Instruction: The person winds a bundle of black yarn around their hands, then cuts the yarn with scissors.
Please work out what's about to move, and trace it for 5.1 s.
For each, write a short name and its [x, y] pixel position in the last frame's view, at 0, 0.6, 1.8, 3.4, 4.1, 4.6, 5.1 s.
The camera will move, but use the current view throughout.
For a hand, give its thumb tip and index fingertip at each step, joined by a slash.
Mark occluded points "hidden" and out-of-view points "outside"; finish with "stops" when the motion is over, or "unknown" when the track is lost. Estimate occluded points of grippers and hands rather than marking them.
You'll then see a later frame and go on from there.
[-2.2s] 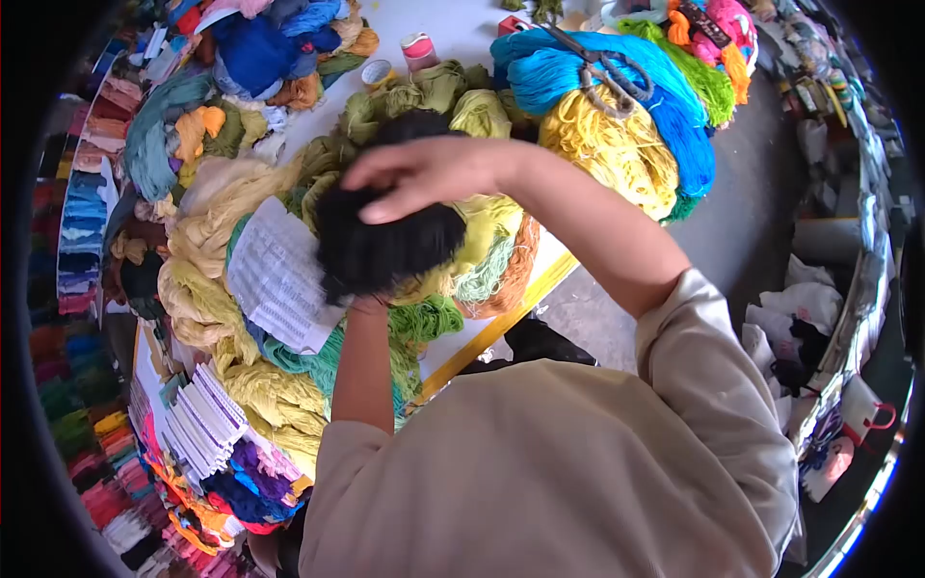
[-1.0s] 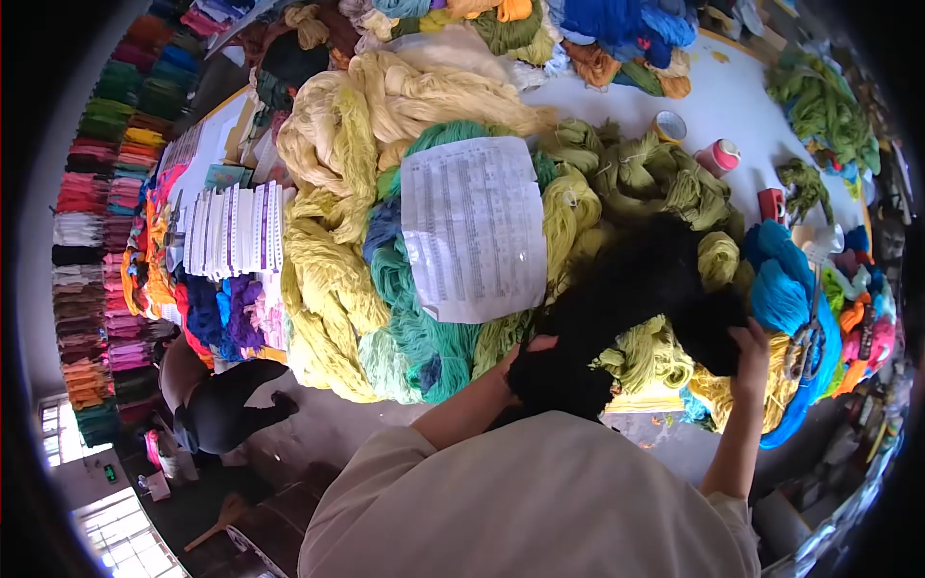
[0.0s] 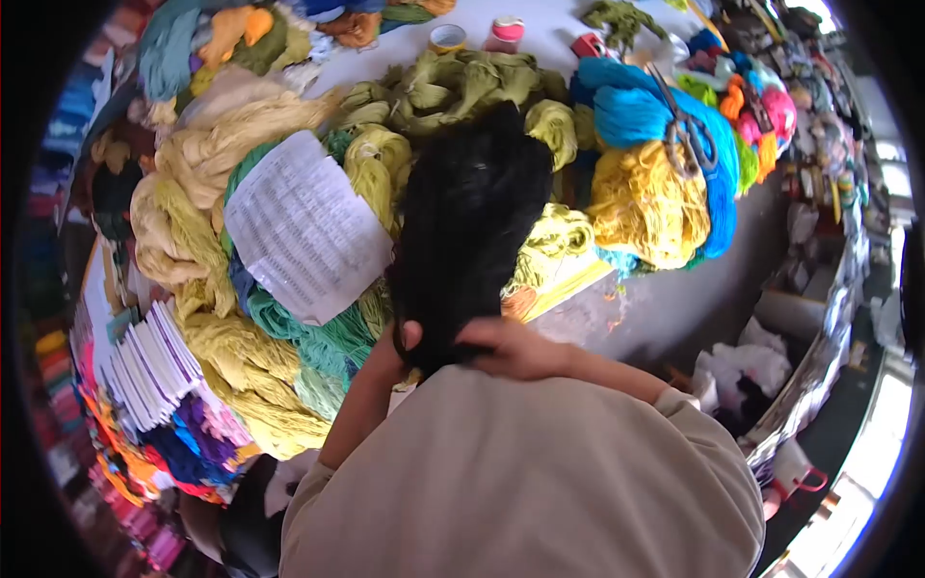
black yarn skein: [465, 231] hidden [507, 247] outside outside [398, 575] outside
right hand: [472, 362]/[453, 344] [573, 261]/[582, 227] [637, 335]/[636, 299] unknown

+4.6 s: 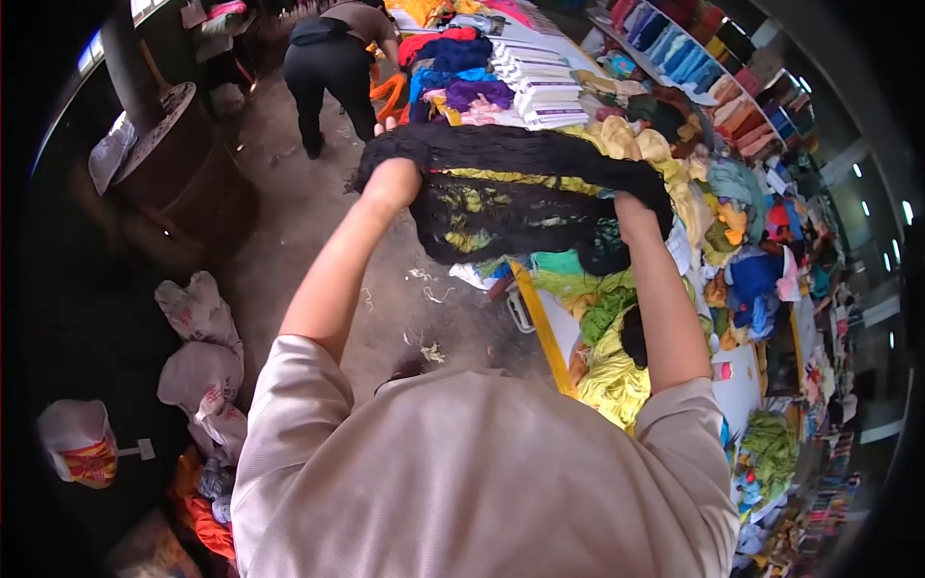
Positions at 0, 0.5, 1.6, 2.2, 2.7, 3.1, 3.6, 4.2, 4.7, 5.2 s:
black yarn skein: [513, 181] [557, 149] [491, 172] [516, 172] [457, 193] [476, 172] [488, 190] [504, 192] [467, 197] [478, 213]
left hand: [412, 159]/[415, 129] [521, 123]/[534, 99] [457, 102]/[456, 56] [424, 116]/[390, 74] [455, 226]/[454, 216] [443, 188]/[439, 167] [397, 168]/[383, 134] [465, 149]/[448, 99] [377, 171]/[365, 128] [377, 177]/[364, 137]
right hand: [610, 170]/[631, 142] [564, 178]/[573, 169] [588, 174]/[584, 160] [625, 142]/[621, 134] [472, 155]/[486, 114] [498, 107]/[495, 86] [628, 147]/[632, 127] [554, 191]/[555, 174] [580, 177]/[584, 153] [594, 188]/[601, 160]

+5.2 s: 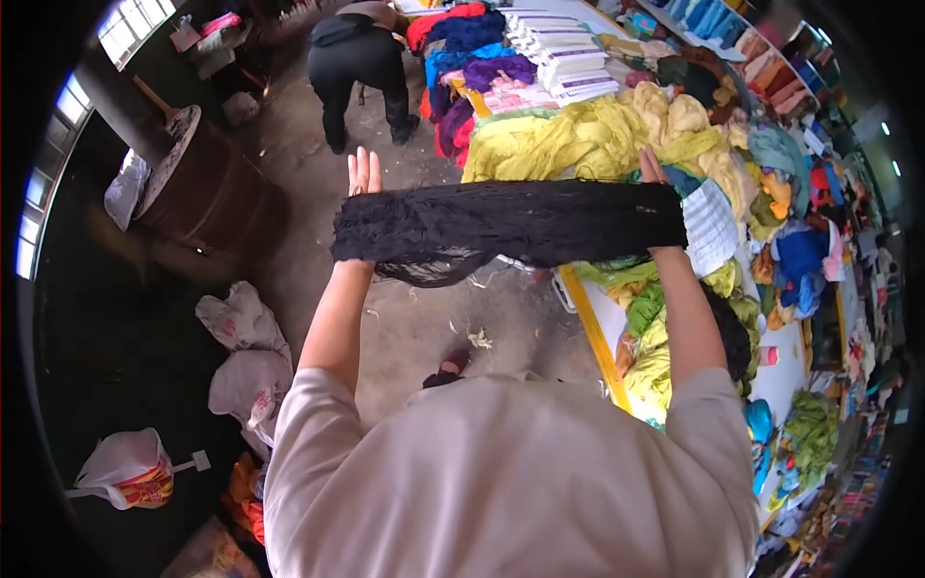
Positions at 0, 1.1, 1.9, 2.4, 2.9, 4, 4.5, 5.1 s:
black yarn skein: [509, 224] [532, 218] [517, 248] [500, 274] [576, 232] [646, 259] [610, 169] [605, 184]
left hand: [393, 193]/[371, 154] [395, 171]/[379, 132] [386, 183]/[379, 143] [433, 153]/[469, 128] [639, 162]/[673, 158] [725, 175]/[728, 123] [640, 136]/[657, 86] [457, 117]/[467, 92]
right hand: [635, 183]/[640, 150] [673, 166]/[697, 141] [691, 199]/[713, 184] [667, 263]/[696, 257] [549, 335]/[536, 321] [732, 288]/[727, 270] [563, 232]/[560, 223] [752, 213]/[775, 189]

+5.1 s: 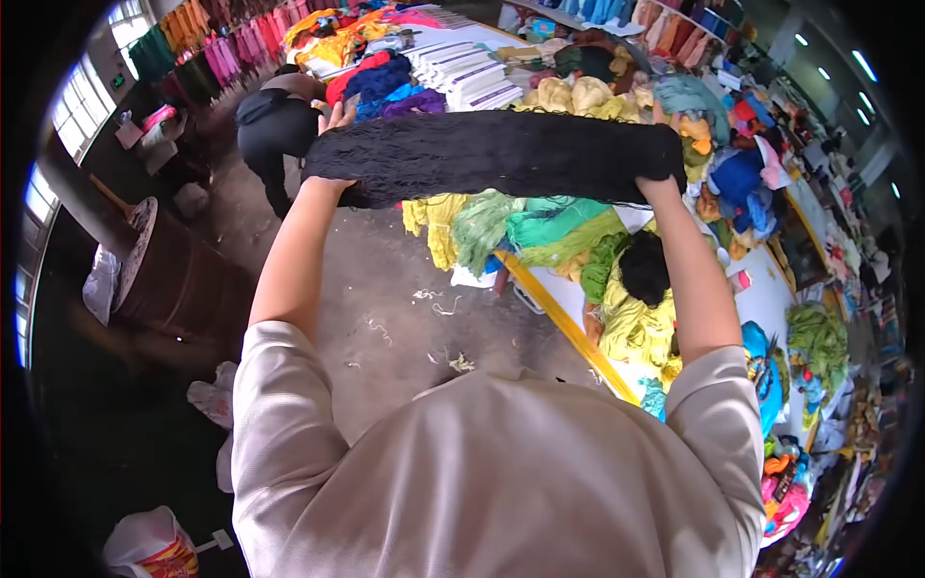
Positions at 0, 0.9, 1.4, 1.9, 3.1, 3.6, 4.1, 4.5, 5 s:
black yarn skein: [494, 156] [465, 193] [480, 183] [560, 239] [393, 223] [354, 240] [387, 251] [394, 257] [369, 236]
scissors with cloth-wrapped handles: hidden hidden hidden [773, 357] [468, 293] [441, 307] [447, 306] [460, 223] [529, 208]
left hand: [367, 144]/[371, 123] [353, 156]/[363, 136] [395, 146]/[433, 119] [533, 182]/[567, 191] [323, 213]/[381, 161] [287, 234]/[340, 174] [317, 221]/[385, 178] [328, 224]/[387, 188] [399, 227]/[417, 162]
right hand: [630, 129]/[645, 101] [561, 141]/[563, 108] [486, 190]/[479, 167] [756, 372]/[770, 371] [466, 336]/[455, 309] [443, 347]/[425, 322] [442, 348]/[429, 303] [442, 239]/[433, 198] [495, 254]/[501, 181]

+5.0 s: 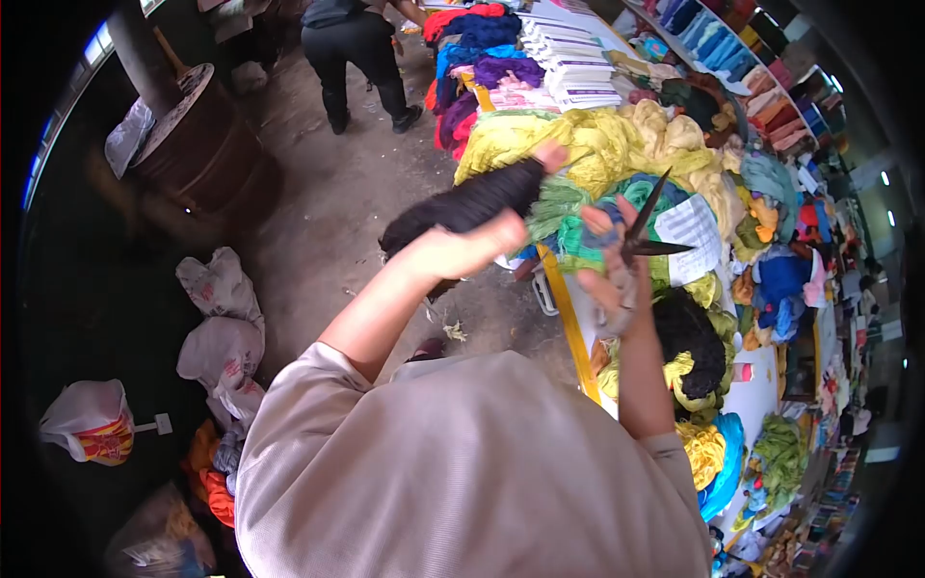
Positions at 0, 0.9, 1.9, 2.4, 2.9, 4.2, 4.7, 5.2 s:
black yarn skein: [462, 210] [471, 186] [515, 208] [519, 189] [469, 174] [514, 202] [487, 200] [516, 181]
scissors with cloth-wrapped handles: [629, 249] [601, 231] [601, 189] [614, 185] [641, 186] [533, 242] [528, 222] [579, 191]
left hand: [507, 220]/[546, 150] [387, 130]/[492, 100] [442, 117]/[547, 120] [453, 119]/[549, 119] [451, 148]/[493, 91] [465, 130]/[503, 167] [478, 134]/[505, 168] [566, 175]/[562, 128]
right hand: [577, 280]/[610, 205] [558, 241]/[581, 196] [561, 205]/[573, 162] [578, 202]/[584, 165] [607, 196]/[611, 160] [510, 257]/[512, 239] [515, 230]/[505, 233] [530, 224]/[572, 149]

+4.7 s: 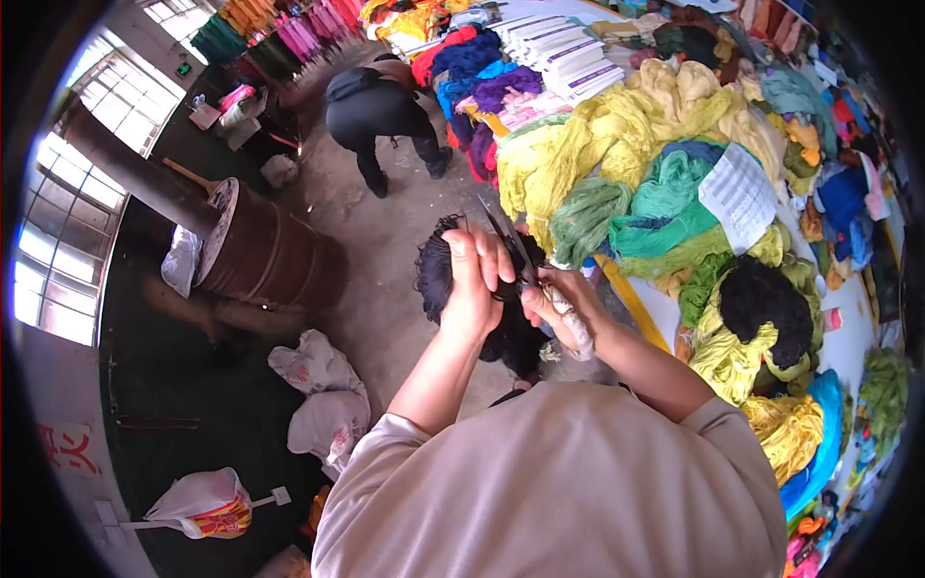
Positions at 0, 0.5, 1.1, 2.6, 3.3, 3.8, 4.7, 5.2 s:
black yarn skein: [470, 286] [500, 250] [490, 247] [483, 246] [497, 262] [494, 286] [481, 257] [468, 253]
scissors with cloth-wrapped handles: [532, 279] [567, 233] [698, 216] [571, 314] [564, 311] [622, 280] [645, 247] [556, 316]
left hand: [435, 230]/[480, 245] [542, 228]/[527, 173] [449, 288]/[425, 197] [401, 223]/[453, 176] [425, 227]/[485, 187] [443, 225]/[475, 218] [451, 288]/[466, 195] [399, 228]/[455, 190]
right hand: [517, 295]/[517, 294] [525, 289]/[550, 187] [664, 258]/[662, 206] [562, 348]/[552, 322] [555, 341]/[547, 319] [601, 309]/[594, 275] [601, 296]/[607, 217] [544, 350]/[538, 309]

